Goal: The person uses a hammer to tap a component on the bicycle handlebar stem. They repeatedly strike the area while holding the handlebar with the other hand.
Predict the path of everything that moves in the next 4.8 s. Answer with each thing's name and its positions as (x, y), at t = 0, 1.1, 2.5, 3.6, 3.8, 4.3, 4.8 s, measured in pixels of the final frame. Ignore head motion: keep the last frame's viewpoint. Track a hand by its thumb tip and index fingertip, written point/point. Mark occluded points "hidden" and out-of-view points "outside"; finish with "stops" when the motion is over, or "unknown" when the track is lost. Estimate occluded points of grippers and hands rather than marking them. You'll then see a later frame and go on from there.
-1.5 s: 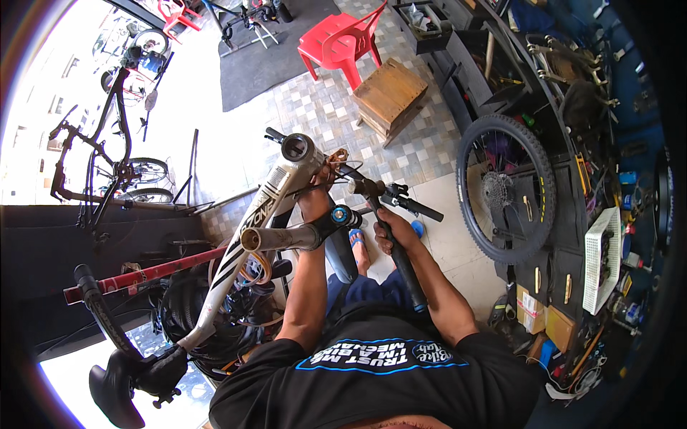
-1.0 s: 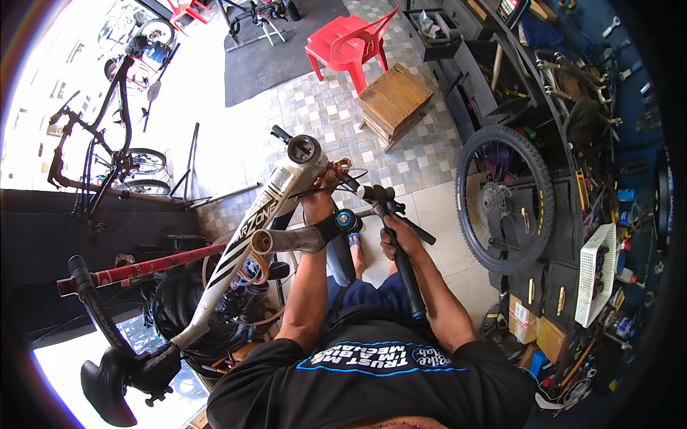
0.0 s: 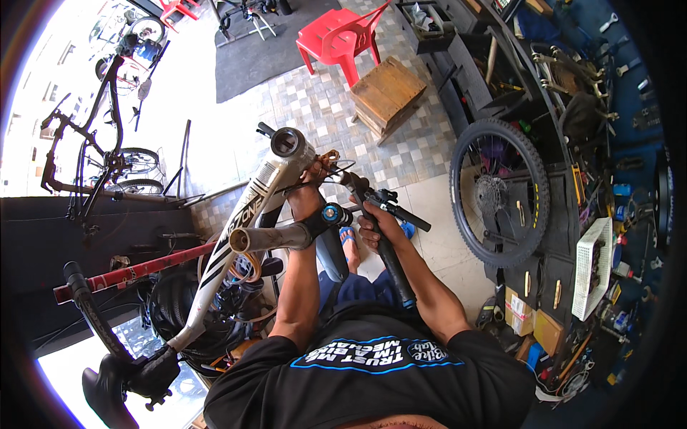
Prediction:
hammer with black handle: (379, 236) (377, 235) (434, 234) (468, 269) (463, 269) (470, 229) (452, 147)
suspension fork with silver steerer tube: (309, 228) (310, 231) (338, 239) (355, 266) (355, 265) (342, 258) (336, 265)
left hand: (317, 165)/(319, 163) (319, 170)/(317, 166) (343, 177)/(342, 167) (364, 203)/(360, 191) (363, 205)/(359, 193) (349, 198)/(345, 187) (328, 202)/(324, 196)
right hand: (368, 203)/(354, 199) (367, 205)/(352, 199) (421, 209)/(411, 207) (451, 222)/(444, 226) (449, 224)/(446, 235) (455, 199)/(449, 199) (442, 141)/(432, 136)

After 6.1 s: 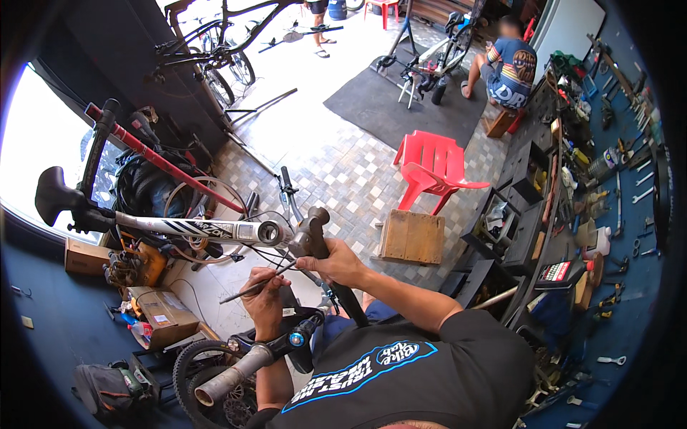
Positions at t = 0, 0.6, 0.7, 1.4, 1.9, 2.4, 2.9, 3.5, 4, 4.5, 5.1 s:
hammer with black handle: (327, 257) (331, 242) (349, 228) (341, 220) (324, 224) (318, 235) (316, 232) (310, 239) (310, 234) (322, 232) (358, 231)
thin metal rod punch: (259, 283) (278, 265) (296, 247) (312, 229) (298, 223) (296, 234) (297, 238) hidden hidden hidden hidden
suspension fork with silver steerer tube: (275, 345) (270, 351) (268, 351) (261, 329) (260, 302) (263, 308) (269, 315) (261, 298) (257, 293) (259, 290) (261, 286)
left hand: (278, 279)/(273, 273) (269, 279)/(259, 261) (264, 279)/(260, 266) (269, 264)/(274, 261) (286, 251)/(284, 245) (297, 264)/(293, 251) (282, 257)/(290, 252) (283, 247)/(289, 248) (284, 250)/(286, 248) (286, 248)/(286, 244) (284, 238)/(288, 247)
right hand: (299, 261)/(302, 261) (309, 225)/(307, 221) (330, 207)/(327, 201) (325, 203)/(323, 201) (305, 208)/(301, 208) (298, 220)/(295, 222) (295, 222)/(292, 225) (285, 232)/(283, 235) (287, 232)/(284, 232) (291, 226)/(295, 224) (335, 222)/(335, 219)

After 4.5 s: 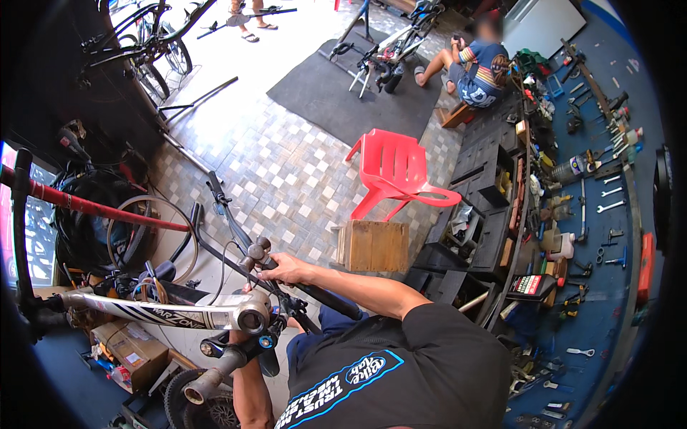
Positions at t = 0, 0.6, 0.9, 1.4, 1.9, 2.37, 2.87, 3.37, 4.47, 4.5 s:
hammer with black handle: (292, 277) (331, 270) (329, 266) (306, 248) (276, 250) (279, 243) (265, 247) (264, 244) (270, 231) (270, 226)
suspension fork with silver steerer tube: (239, 352) (241, 349) (242, 350) (246, 353) (249, 358) (249, 353) (261, 360) stops
left hand: (256, 302)/(253, 292) (252, 293)/(257, 298) (247, 291)/(261, 298) (249, 285)/(257, 297) (250, 287)/(258, 296) (248, 283)/(257, 290) (251, 329)/(263, 336) (248, 288)/(261, 295) (251, 294)/(264, 301) (251, 294)/(264, 302)
right hand: (258, 277)/(259, 269) (305, 263)/(303, 257) (306, 267)/(300, 251) (280, 243)/(284, 242) (252, 254)/(259, 259) (256, 245)/(256, 244) (249, 256)/(249, 263) (248, 254)/(250, 262) (252, 236)/(252, 241) (251, 233)/(250, 238)

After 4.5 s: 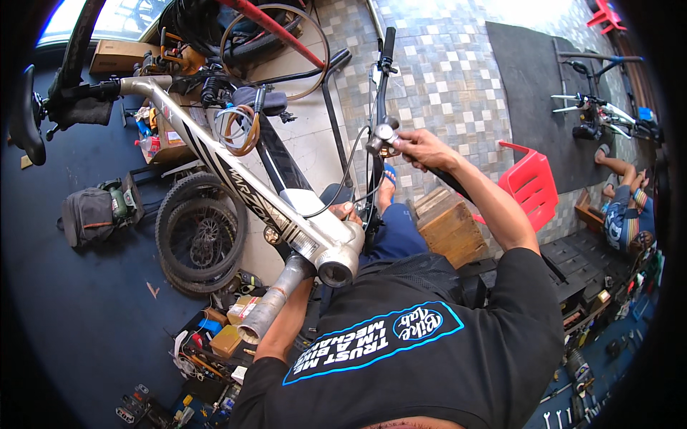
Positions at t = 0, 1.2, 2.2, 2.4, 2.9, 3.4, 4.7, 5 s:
hammer with black handle: (414, 154) (412, 148) (401, 181) (413, 159) (398, 170) (401, 173) (406, 177) (409, 179)
left hand: (343, 200)/(347, 217) (347, 193)/(350, 217) (343, 195)/(348, 218) (348, 195)/(350, 218) (349, 201)/(353, 220) (350, 198)/(352, 219) (356, 205)/(357, 225) (353, 207)/(356, 224)
right hand: (394, 145)/(387, 144) (389, 141)/(383, 138) (387, 186)/(372, 168) (394, 163)/(380, 147) (390, 179)/(373, 163) (390, 179)/(373, 162) (389, 183)/(374, 168) (395, 183)/(379, 166)

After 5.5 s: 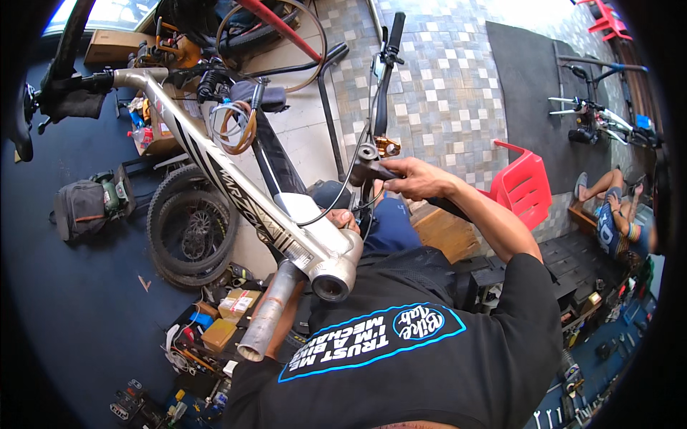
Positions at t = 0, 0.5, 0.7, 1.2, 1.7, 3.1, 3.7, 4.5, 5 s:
hammer with black handle: (404, 180) (402, 185) (398, 183) (398, 184) (396, 192) (421, 257) (367, 308) (345, 277) (335, 276)
suspension fork with silver steerer tube: (292, 268) (291, 267) (290, 269) (293, 270) (291, 269) (279, 213) (271, 194) (281, 197) (278, 194)
left hand: (350, 213)/(350, 235) (347, 211)/(347, 229) (346, 208)/(347, 230) (345, 210)/(349, 228) (346, 210)/(348, 229) (322, 180)/(338, 188) (316, 166)/(317, 181) (332, 180)/(345, 188) (324, 166)/(343, 182)
right hand: (387, 189)/(370, 172) (387, 191)/(369, 170) (387, 190)/(370, 168) (385, 191)/(372, 175) (384, 200)/(367, 180) (406, 244)/(407, 230) (359, 297)/(365, 284) (349, 256)/(351, 261) (337, 255)/(337, 260)

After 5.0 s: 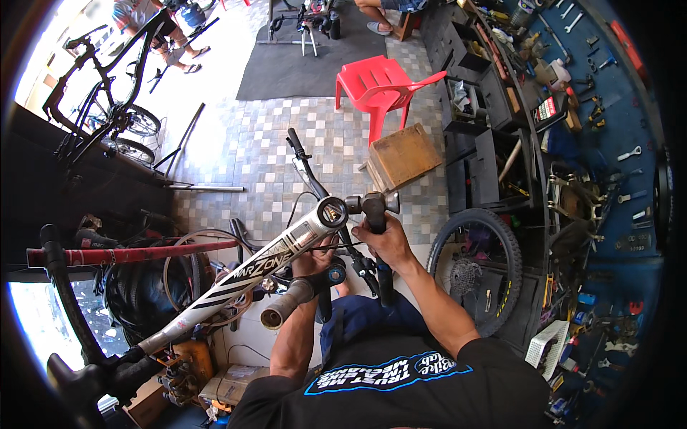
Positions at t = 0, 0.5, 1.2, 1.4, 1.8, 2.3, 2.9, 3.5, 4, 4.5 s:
hammer with black handle: (379, 236) (410, 247) (429, 322) (421, 357) (426, 379) (433, 369) (451, 279) (444, 255) (439, 270) (422, 224)
thin metal rod punch: hidden (324, 282) (352, 342) (368, 355) (364, 369) (371, 362) (391, 323) (367, 274) (361, 280) (355, 259)
suspension fork with silver steerer tube: (309, 284) (301, 317) (340, 389) (348, 396) (350, 401) (349, 396) (340, 373) (347, 338) (336, 337) (351, 325)
left hand: (293, 235)/(312, 225) (314, 266)/(319, 267) (347, 347)/(354, 324) (359, 356)/(363, 339) (359, 368)/(360, 359) (359, 364)/(361, 353) (372, 331)/(387, 319) (376, 281)/(380, 276) (381, 279)/(385, 267) (368, 256)/(368, 243)
right hand: (355, 229)/(362, 231) (388, 242)/(395, 244) (404, 336)/(410, 331) (396, 368)/(401, 359) (404, 387)/(406, 372) (413, 371)/(414, 361) (427, 293)/(423, 280) (416, 274)/(416, 255) (415, 272)/(413, 265) (403, 239)/(396, 230)

